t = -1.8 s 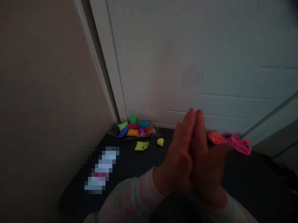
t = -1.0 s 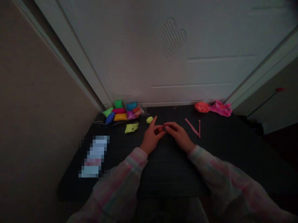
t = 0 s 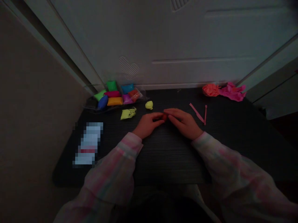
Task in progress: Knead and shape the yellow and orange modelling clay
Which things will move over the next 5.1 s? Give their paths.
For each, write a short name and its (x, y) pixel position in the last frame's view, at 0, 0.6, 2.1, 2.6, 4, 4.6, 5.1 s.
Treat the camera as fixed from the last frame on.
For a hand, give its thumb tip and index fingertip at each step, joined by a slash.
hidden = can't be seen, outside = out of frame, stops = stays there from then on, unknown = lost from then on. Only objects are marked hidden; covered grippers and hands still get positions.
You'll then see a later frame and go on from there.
small dark orange clay lump: (165, 116) (164, 118) (164, 117) (167, 115) (168, 125) hidden hidden
left hand: (165, 122)/(167, 115) (164, 123)/(167, 118) (166, 122)/(167, 116) (161, 122)/(164, 110) (157, 114)/(160, 112) (149, 110)/(153, 108) (148, 110)/(152, 108)
right hand: (171, 118)/(163, 112) (174, 127)/(161, 114) (170, 124)/(164, 111) (170, 118)/(167, 111) (168, 127)/(168, 123) (156, 119)/(162, 121) (155, 121)/(163, 123)

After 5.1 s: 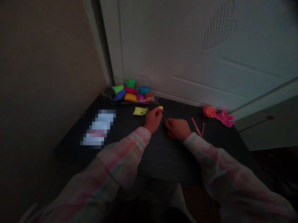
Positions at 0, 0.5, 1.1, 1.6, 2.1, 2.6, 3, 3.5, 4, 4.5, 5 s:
small dark orange clay lump: hidden hidden hidden hidden hidden hidden hidden hidden (169, 134) (173, 126) (173, 126)
left hand: (161, 113)/(164, 112) (161, 113)/(164, 112) (161, 113)/(164, 112) (161, 113)/(164, 112) (161, 113)/(163, 112) (160, 113)/(163, 112) (160, 112)/(163, 111) (160, 112)/(162, 112) (160, 112)/(162, 112) (160, 112)/(163, 112) (167, 119)/(169, 117)
right hand: (164, 123)/(168, 127) (163, 124)/(167, 127) (162, 127)/(165, 130) (161, 125)/(165, 129) (162, 125)/(165, 129) (161, 125)/(164, 124) (161, 126)/(163, 124) (161, 124)/(164, 124) (167, 138)/(165, 130) (175, 130)/(173, 122) (176, 130)/(172, 123)

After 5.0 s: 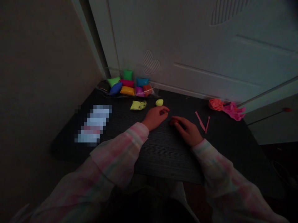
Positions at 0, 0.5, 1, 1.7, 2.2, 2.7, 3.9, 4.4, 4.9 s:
left hand: (167, 114)/(169, 112) (174, 125)/(173, 121) (174, 125)/(173, 122) (174, 125)/(173, 123) (173, 125)/(175, 119) (173, 129)/(176, 120) (174, 128)/(173, 125) stops

